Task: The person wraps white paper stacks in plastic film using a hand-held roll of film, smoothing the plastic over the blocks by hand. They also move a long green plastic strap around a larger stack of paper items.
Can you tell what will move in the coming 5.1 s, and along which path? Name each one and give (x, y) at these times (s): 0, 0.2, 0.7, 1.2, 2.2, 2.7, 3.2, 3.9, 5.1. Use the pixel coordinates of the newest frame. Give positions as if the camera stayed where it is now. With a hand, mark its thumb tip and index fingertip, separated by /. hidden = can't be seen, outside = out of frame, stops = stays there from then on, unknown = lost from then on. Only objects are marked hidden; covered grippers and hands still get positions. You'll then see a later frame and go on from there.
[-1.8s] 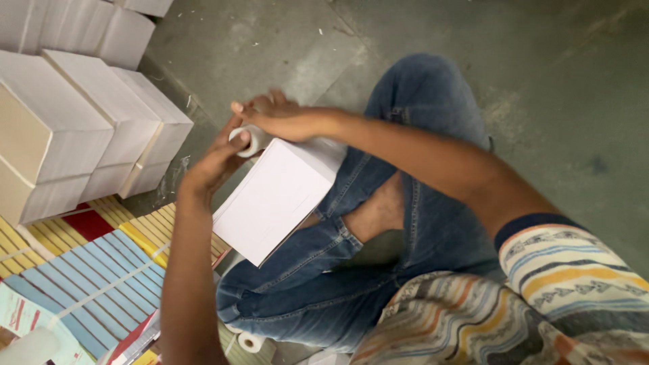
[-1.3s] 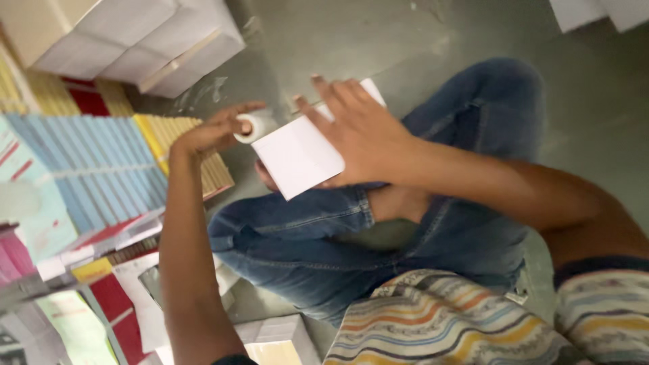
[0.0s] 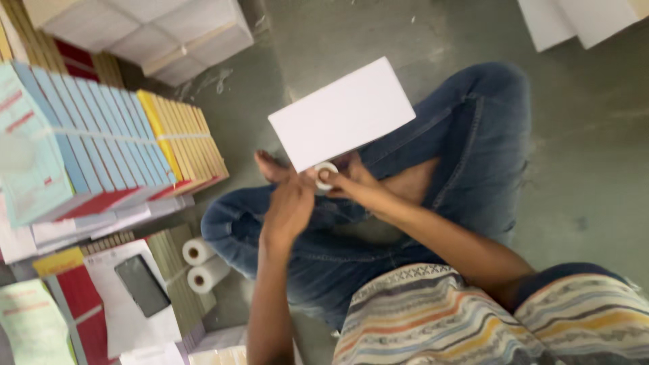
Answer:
white paper stack: (342, 116) (342, 116) (336, 115) (337, 119) (344, 115) (347, 114) (357, 104) (357, 104) (344, 112)
roll of clear plastic film: (326, 176) (333, 175) (423, 138) (347, 41) (263, 93) (285, 184) (334, 173) (342, 169) (355, 44)
left hand: (312, 167)/(307, 157) (361, 167)/(300, 102) (371, 145)/(340, 73) (362, 151)/(353, 75) (262, 87)/(277, 81) (284, 181)/(261, 140) (334, 168)/(291, 133) (333, 157)/(292, 139) (356, 90)/(325, 68)
right hand: (325, 171)/(333, 158) (341, 174)/(329, 164) (421, 145)/(430, 115) (356, 25)/(349, 23) (348, 46)/(359, 65) (348, 45)/(364, 66) (383, 63)/(385, 62) (342, 166)/(341, 154) (354, 36)/(336, 42)

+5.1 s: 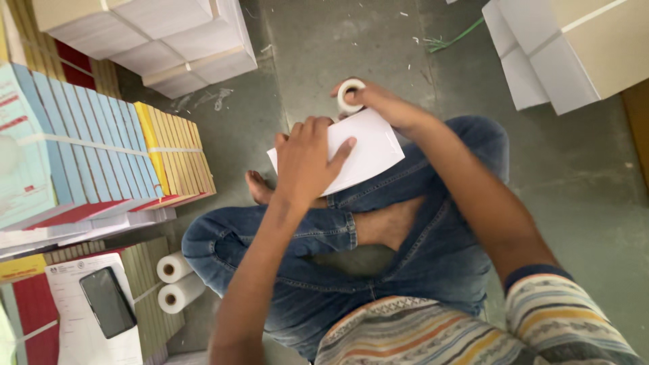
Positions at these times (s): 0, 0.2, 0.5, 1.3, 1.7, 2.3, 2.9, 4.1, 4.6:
white paper stack: (337, 154) (336, 157) (336, 157) (338, 161) (336, 162) (341, 154) (345, 156) (352, 150) (336, 130)
roll of clear plastic film: (352, 97) (339, 93) (343, 93) (251, 214) (327, 216) (336, 212) (266, 143) (281, 136) (377, 69)
left hand: (352, 139)/(324, 116) (355, 93)/(324, 75) (344, 85)/(348, 70) (249, 219)/(238, 166) (328, 216)/(289, 178) (294, 192)/(260, 165) (272, 169)/(288, 139) (333, 200)/(293, 155) (366, 148)/(341, 92)
right hand: (352, 92)/(335, 93) (346, 91)/(337, 95) (354, 80)/(351, 82) (353, 83)/(356, 110) (362, 90)/(369, 115) (330, 216)/(335, 195) (249, 157)/(250, 124) (261, 151)/(279, 121) (381, 68)/(366, 69)

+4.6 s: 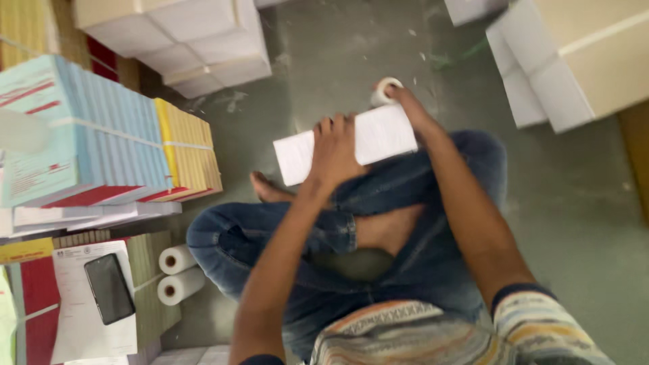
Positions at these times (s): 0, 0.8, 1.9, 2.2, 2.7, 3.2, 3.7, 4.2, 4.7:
white paper stack: (346, 145) (341, 151) (346, 149) (343, 142) (343, 150) (350, 150) (339, 158) (328, 185) (334, 194)
roll of clear plastic film: (386, 92) (345, 98) (281, 187) (300, 192) (309, 191) (344, 191) (381, 190) (417, 134) (347, 143)
left hand: (372, 163)/(352, 110) (353, 96)/(359, 89) (283, 185)/(274, 159) (300, 190)/(280, 160) (309, 188)/(286, 162) (376, 177)/(350, 107) (369, 179)/(362, 117) (350, 216)/(325, 152) (363, 220)/(356, 176)
right hand: (390, 91)/(376, 92) (363, 108)/(386, 73) (315, 191)/(293, 131) (309, 184)/(295, 122) (327, 207)/(334, 198) (319, 196)/(317, 184) (371, 196)/(397, 176) (400, 141)/(428, 116) (341, 155)/(333, 134)

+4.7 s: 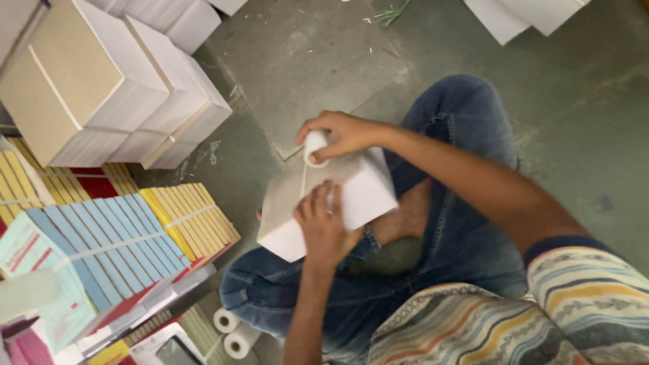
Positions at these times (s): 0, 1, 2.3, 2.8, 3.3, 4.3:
white paper stack: (327, 201) (326, 181) (284, 141) (292, 146) (292, 146) (302, 145)
roll of clear plastic film: (316, 147) (262, 174) (263, 206) (309, 180) (309, 193) (377, 92)
left hand: (363, 216)/(335, 181) (278, 185)/(267, 140) (267, 206)/(259, 182) (309, 179)/(285, 175) (288, 195)/(240, 197) (317, 186)/(234, 174)
right hand: (315, 163)/(300, 144) (313, 137)/(310, 123) (293, 168)/(253, 119) (307, 184)/(317, 166) (310, 190)/(310, 182) (371, 99)/(392, 63)

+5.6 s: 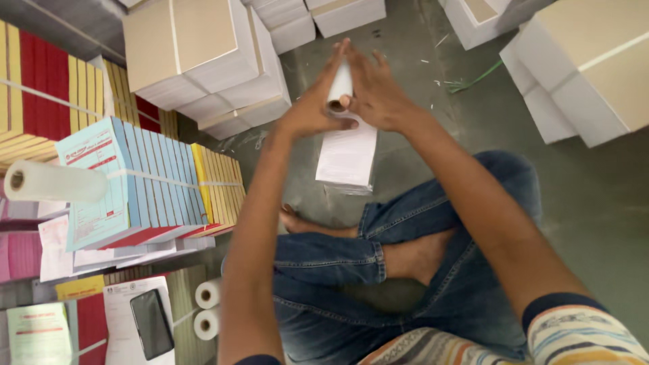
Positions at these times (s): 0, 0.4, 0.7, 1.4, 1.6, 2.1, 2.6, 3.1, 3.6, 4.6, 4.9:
white paper stack: (348, 140) (348, 140) (348, 140) (353, 142) (352, 161) (347, 184) (340, 169) (337, 162) (345, 157) stops
roll of clear plastic film: (341, 86) (319, 89) hidden hidden hidden (302, 150) (302, 150) (302, 150) (322, 114) (389, 184) (383, 179)
left hand: (360, 123)/(340, 39) (325, 121)/(327, 52) (327, 128)/(336, 71) (380, 113)/(321, 85) (358, 153)/(315, 108) (329, 222)/(288, 173) (310, 211)/(289, 159) (314, 200)/(292, 155) (317, 200)/(297, 154) (312, 198)/(292, 157) (310, 201)/(272, 177)
right hand: (333, 102)/(345, 45) (352, 72)/(356, 33) (401, 81)/(395, 57) (377, 120)/(383, 97) (394, 105)/(381, 105) (370, 143)/(356, 125) (384, 179)/(377, 123) (275, 120)/(283, 116) (299, 124)/(299, 124) (390, 183)/(409, 148) (384, 173)/(413, 142)

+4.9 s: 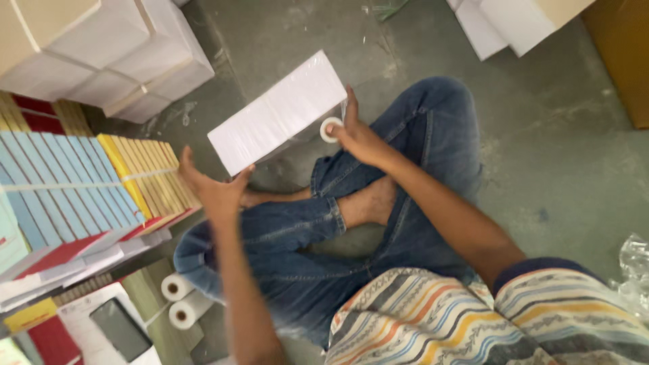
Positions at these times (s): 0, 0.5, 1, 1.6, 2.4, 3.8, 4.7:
white paper stack: (279, 116) (279, 116) (277, 122) (282, 111) (274, 106) (300, 122) (269, 89)
roll of clear plastic film: (333, 130) (348, 116) (308, 156) (195, 123) (228, 70) (380, 134) (249, 40)
left hand: (254, 171)/(202, 153) (340, 111)/(324, 119) (299, 161)/(283, 162) (178, 118)/(174, 123) (194, 72)/(211, 67) (225, 92)/(229, 113) (334, 150)/(307, 141)
right hand: (325, 123)/(350, 82) (350, 115)/(357, 90) (312, 77)/(304, 63) (321, 69)/(312, 61) (184, 82)/(194, 68) (364, 135)/(377, 85) (240, 36)/(234, 24)

